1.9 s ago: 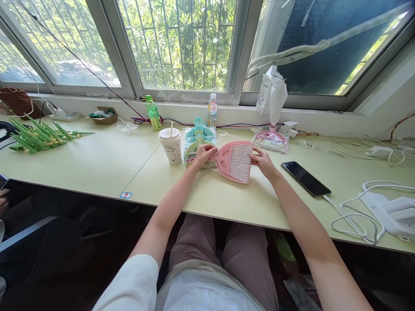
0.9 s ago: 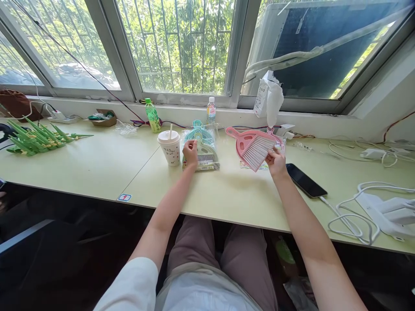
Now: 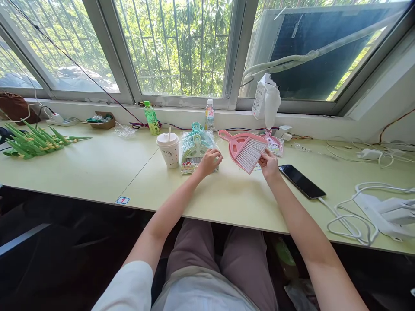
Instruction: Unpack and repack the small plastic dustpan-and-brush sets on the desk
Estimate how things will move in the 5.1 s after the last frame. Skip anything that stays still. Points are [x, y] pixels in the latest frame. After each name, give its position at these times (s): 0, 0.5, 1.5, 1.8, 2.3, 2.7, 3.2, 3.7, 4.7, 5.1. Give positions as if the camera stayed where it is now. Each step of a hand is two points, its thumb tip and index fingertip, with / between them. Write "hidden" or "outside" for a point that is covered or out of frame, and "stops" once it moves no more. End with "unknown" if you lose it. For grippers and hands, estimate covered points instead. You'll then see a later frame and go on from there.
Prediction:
pink dustpan: [246, 149] [235, 154] [237, 169] [236, 170] [233, 171] [230, 163] [233, 177] [231, 177] [231, 175] [234, 176]
pink brush with white bristles: [246, 149] [234, 155] [238, 168] [238, 169] [234, 168] [245, 169] [256, 170] [255, 170] [233, 172] [234, 172]
left hand: [223, 156]/[224, 160] [227, 156]/[226, 156] [234, 162]/[233, 164] [234, 162]/[236, 165] [228, 161]/[228, 168] [219, 156]/[214, 163] [221, 161]/[222, 164] [223, 166]/[222, 167] [224, 160]/[223, 158] [230, 166]/[231, 163]
right hand: [260, 152]/[262, 150] [251, 156]/[255, 149] [235, 159]/[238, 160] stops

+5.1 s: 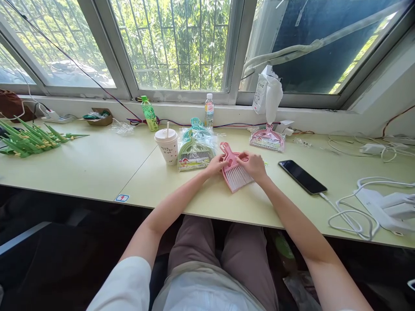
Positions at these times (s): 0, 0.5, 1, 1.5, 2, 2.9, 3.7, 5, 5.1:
pink dustpan: [235, 172] [241, 181] [240, 181] [238, 179] [233, 159] [223, 148] [223, 149] [231, 157] [231, 157]
pink brush with white bristles: [234, 168] [239, 177] [239, 178] [237, 176] [233, 157] [222, 147] [221, 148] [230, 154] [230, 154]
colorful printed label card: [264, 163] [264, 163] [264, 163] [264, 163] [255, 163] [244, 163] [256, 149] [231, 170] [231, 170]
left hand: [230, 163]/[231, 160] [233, 166]/[234, 168] [234, 168]/[232, 169] [233, 165]/[232, 165] [228, 156]/[229, 150] [219, 152]/[214, 145] [219, 152]/[214, 146] [229, 166]/[227, 153] [229, 166]/[227, 152]
right hand: [236, 158]/[237, 159] [236, 163]/[236, 168] [235, 165]/[235, 167] [234, 163]/[236, 163] [247, 160]/[247, 153] [246, 166]/[244, 160] [260, 146]/[260, 146] [229, 162]/[229, 162] [230, 161]/[231, 162]

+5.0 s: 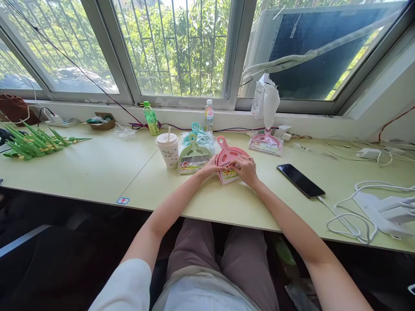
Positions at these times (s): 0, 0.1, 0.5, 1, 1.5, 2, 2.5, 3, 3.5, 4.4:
pink dustpan: [231, 161] [231, 161] [225, 149] [227, 152] [228, 153] [229, 153] [232, 153] [231, 155] [231, 156] [234, 155]
pink brush with white bristles: [230, 158] [230, 158] [222, 148] [224, 151] [226, 151] [227, 151] [230, 152] [229, 154] [229, 154] [232, 153]
colorful printed label card: [231, 174] [231, 174] [231, 154] [233, 158] [235, 158] [235, 158] [240, 157] [238, 159] [239, 159] [242, 157]
left hand: [229, 170]/[227, 156] [229, 170]/[227, 156] [223, 158]/[217, 147] [226, 161]/[220, 149] [227, 162]/[221, 148] [224, 154]/[220, 150] [210, 156]/[209, 144] [211, 155]/[213, 147] [209, 155]/[215, 153] [209, 153]/[206, 144]
right hand: [229, 165]/[229, 166] [229, 165]/[230, 165] [239, 156]/[247, 148] [234, 161]/[234, 158] [235, 161]/[237, 157] [235, 161]/[238, 157] [238, 160]/[241, 156] stops

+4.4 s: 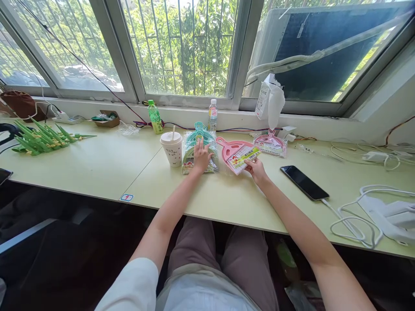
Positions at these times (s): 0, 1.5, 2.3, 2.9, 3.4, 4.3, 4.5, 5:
pink dustpan: [237, 155] [249, 152] [246, 152] [241, 154] [239, 154] [233, 158] stops
pink brush with white bristles: [235, 153] [248, 150] [245, 151] [239, 152] [237, 152] [231, 156] stops
colorful printed label card: [245, 157] [254, 157] [252, 156] [249, 156] [247, 157] [242, 160] stops
clear plastic bag: [209, 151] [217, 161] [209, 148] [206, 143] [205, 143] [207, 138] [210, 139] [226, 140]
left hand: [212, 153]/[210, 143] [220, 164]/[222, 166] [211, 154]/[214, 147] [212, 156]/[218, 153] [207, 155]/[213, 149] [203, 153]/[208, 142] [204, 153]/[210, 141] [218, 158]/[231, 150]
right hand: [244, 160]/[247, 157] [254, 159]/[257, 156] [251, 159]/[255, 156] [247, 160]/[251, 156] [246, 160]/[249, 156] [241, 162]/[243, 157] stops

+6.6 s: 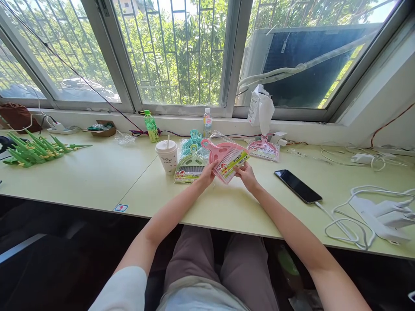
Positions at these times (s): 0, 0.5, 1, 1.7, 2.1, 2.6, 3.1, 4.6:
clear plastic bag: [225, 149] [232, 150] [232, 150] [230, 154] [231, 155] [234, 154] [226, 156] [229, 164]
left hand: [218, 160]/[219, 158] [228, 163]/[229, 158] [232, 169]/[227, 156] [229, 170]/[223, 157] [230, 170]/[226, 160] [229, 169]/[223, 157] [218, 165]/[215, 155] [218, 164]/[222, 163]
right hand: [233, 166]/[236, 162] [236, 164]/[241, 160] [235, 164]/[240, 160] [232, 166]/[237, 166] [230, 168]/[236, 167] [232, 165]/[239, 166] [241, 163]/[244, 160] [247, 166]/[241, 165]

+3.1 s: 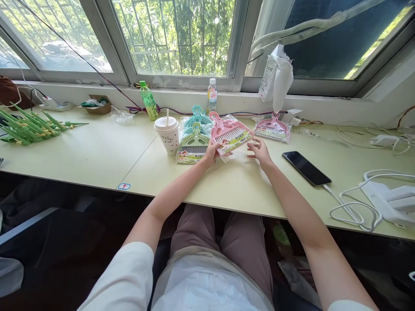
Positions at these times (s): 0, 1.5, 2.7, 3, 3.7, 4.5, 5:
pink dustpan: [230, 135] [233, 142] [234, 138] [239, 140] [247, 136] stops
pink brush with white bristles: [228, 133] [233, 140] [234, 135] [238, 139] [247, 135] stops
colorful printed label card: [235, 143] [234, 149] [237, 143] [240, 146] [248, 145] [253, 148] [251, 149]
clear plastic bag: [231, 136] [234, 145] [235, 140] [239, 143] [247, 139] [251, 141] [249, 142]
packaged green dustpan-and-brush set: [194, 148] [194, 148] [194, 148] [194, 148] [204, 145] [205, 149] [205, 149]
left hand: [223, 146]/[219, 135] [222, 144]/[227, 143] [221, 143]/[226, 144] [228, 143]/[232, 143] [246, 140]/[239, 131] [244, 145]/[244, 151] [246, 155]/[242, 145]
right hand: [247, 144]/[251, 140] [253, 146]/[247, 145] [258, 136]/[254, 140] [260, 137]/[256, 140] [261, 143]/[268, 136] [266, 144]/[269, 137] [264, 145]/[267, 139]

